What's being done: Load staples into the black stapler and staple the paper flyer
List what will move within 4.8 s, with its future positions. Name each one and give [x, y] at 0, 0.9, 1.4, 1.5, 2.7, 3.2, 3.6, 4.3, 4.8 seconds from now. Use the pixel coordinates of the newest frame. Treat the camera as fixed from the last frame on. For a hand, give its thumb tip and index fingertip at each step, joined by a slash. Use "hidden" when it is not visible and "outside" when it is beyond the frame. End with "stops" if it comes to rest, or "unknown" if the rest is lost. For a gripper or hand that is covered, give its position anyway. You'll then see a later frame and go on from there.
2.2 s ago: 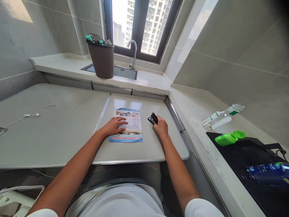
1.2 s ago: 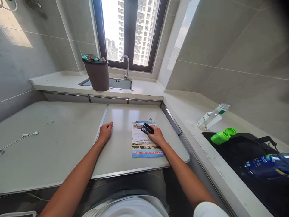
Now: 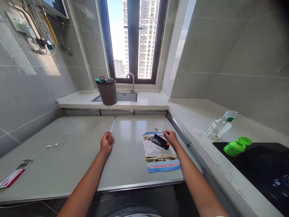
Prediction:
black stapler: [160, 142] [160, 142] [160, 142] [160, 142] [124, 142] stops
printed paper flyer: [160, 151] [160, 151] [160, 151] [159, 151] [120, 153] stops
strip of staples: [156, 130] [156, 130] [157, 129] [157, 129] hidden [122, 130] stops
left hand: [110, 133]/[110, 133] [110, 134]/[108, 133] [111, 134]/[109, 133] [111, 134]/[109, 133] [103, 134]/[100, 133] stops
right hand: [164, 131]/[165, 136] [163, 131]/[164, 136] [159, 137]/[156, 135] [159, 136]/[155, 134] [124, 137]/[123, 130] [162, 132]/[161, 128] [164, 132]/[162, 130] [163, 133]/[161, 130] [129, 141]/[129, 137]

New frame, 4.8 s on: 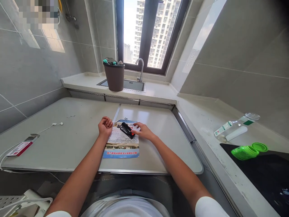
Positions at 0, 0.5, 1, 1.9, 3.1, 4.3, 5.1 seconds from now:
black stapler: [127, 130] [138, 132] [148, 133] [145, 132] [145, 132] [142, 132] [142, 130]
printed paper flyer: [122, 139] [136, 143] [146, 143] stops
left hand: [108, 120]/[106, 120] [124, 126]/[124, 125] [130, 132]/[131, 134] [132, 133]/[135, 132] [137, 136]/[137, 132] [135, 128]/[135, 128] [134, 129]/[134, 129]
right hand: [133, 131]/[133, 126] [139, 136]/[140, 135] [148, 138]/[148, 132] [147, 134]/[145, 129] [154, 129]/[159, 134] [147, 136]/[141, 136] [148, 135]/[143, 133]

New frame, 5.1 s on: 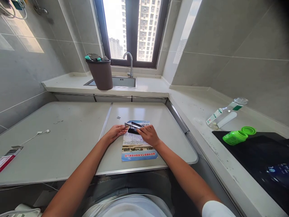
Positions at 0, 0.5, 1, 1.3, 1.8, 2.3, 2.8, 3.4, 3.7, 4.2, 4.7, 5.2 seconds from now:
strip of staples: [119, 118] [119, 118] [119, 118] [119, 118] [119, 118] [119, 118] [119, 118] [122, 124] [126, 125] hidden hidden hidden
strip of staples: hidden hidden hidden [132, 134] [157, 120] [155, 119] stops
left hand: [127, 127]/[127, 127] [130, 132]/[131, 131] [132, 137]/[130, 139] [130, 136]/[132, 135] [126, 125]/[127, 124] [119, 124]/[119, 126] [114, 124]/[120, 118] [120, 126]/[122, 126] [125, 128]/[128, 126] [128, 130]/[131, 127] [127, 128]/[130, 127] [129, 130]/[131, 129]
right hand: [141, 132]/[136, 131] [140, 130]/[141, 126] [132, 142]/[130, 142] [135, 137]/[133, 137] [158, 122]/[157, 122] [157, 123]/[156, 119] [157, 123]/[155, 122] [156, 122]/[153, 122] [148, 123]/[146, 121] [138, 133]/[136, 127] stops

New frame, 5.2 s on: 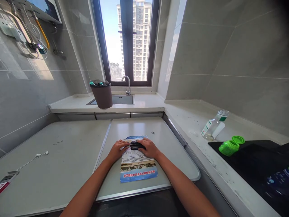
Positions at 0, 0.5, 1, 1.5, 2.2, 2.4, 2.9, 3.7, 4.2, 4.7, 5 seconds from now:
black stapler: [138, 146] [138, 146] [139, 146] [143, 143] [137, 149] [137, 151] [154, 135] [148, 144] [147, 142] [144, 144] [143, 144]
printed paper flyer: [137, 159] [137, 159] [137, 159] [137, 159] [137, 159] [137, 159] [136, 154] [131, 150] stops
left hand: [128, 147]/[130, 145] [128, 146]/[129, 145] [128, 147]/[130, 146] [127, 145]/[129, 146] [130, 148]/[126, 150] [132, 151]/[125, 153] [129, 150]/[129, 143] [124, 146]/[123, 142] stops
right hand: [139, 149]/[136, 143] [139, 149]/[136, 142] [139, 147]/[137, 141] [143, 143]/[142, 139] [138, 149]/[137, 143] [137, 152]/[136, 145] [153, 135]/[153, 131] [148, 144]/[144, 140] [148, 143]/[142, 139] [150, 144]/[141, 141] [147, 145]/[141, 143]

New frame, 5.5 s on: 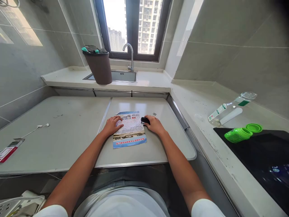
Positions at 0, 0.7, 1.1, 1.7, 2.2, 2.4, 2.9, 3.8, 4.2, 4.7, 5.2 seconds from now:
black stapler: [146, 121] [149, 115] [136, 124] [148, 123] [155, 122] [156, 123] [157, 123] [156, 123] [155, 123] [151, 125] [149, 125]
printed paper flyer: [129, 130] [130, 131] [136, 135] [148, 133] [154, 131] [154, 131] [154, 131] [152, 131] [151, 132] [147, 133] [145, 134]
left hand: [122, 124]/[122, 121] [123, 125]/[124, 122] [126, 130]/[129, 126] [118, 122]/[121, 120] [109, 113]/[112, 118] [106, 113]/[109, 118] stops
right hand: [146, 123]/[144, 118] [148, 117]/[150, 117] [135, 126]/[137, 124] [149, 126]/[148, 123] [153, 125]/[152, 121] [157, 114]/[157, 120] [164, 115]/[163, 119] [159, 117]/[156, 113] [156, 117]/[155, 114] [152, 119]/[149, 115] [150, 119]/[147, 116]

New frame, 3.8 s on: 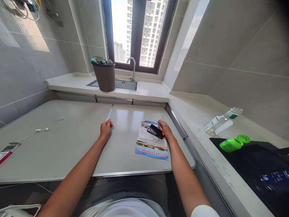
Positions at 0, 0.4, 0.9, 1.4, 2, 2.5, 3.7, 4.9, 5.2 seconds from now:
black stapler: [156, 131] [155, 132] [152, 133] [150, 133] [132, 135] [123, 134] [126, 136] [142, 134] [141, 133]
printed paper flyer: [152, 140] [151, 140] [147, 141] [145, 142] [128, 146] [118, 144] [122, 149] [140, 145] [140, 146]
strip of staples: hidden hidden hidden hidden [131, 122] [122, 120] stops
left hand: [110, 120]/[112, 125] [110, 120]/[112, 125] [111, 120]/[112, 125] [111, 120]/[112, 125] [110, 120]/[111, 126] [105, 120]/[107, 126] [113, 121]/[113, 128] [131, 138]/[132, 134] [131, 137]/[133, 133]
right hand: [159, 125]/[156, 121] [157, 126]/[155, 122] [153, 127]/[149, 124] [151, 127]/[148, 124] [133, 129]/[129, 126] [125, 128]/[121, 125] [129, 131]/[124, 128] [143, 138]/[140, 131] [142, 133]/[139, 128]

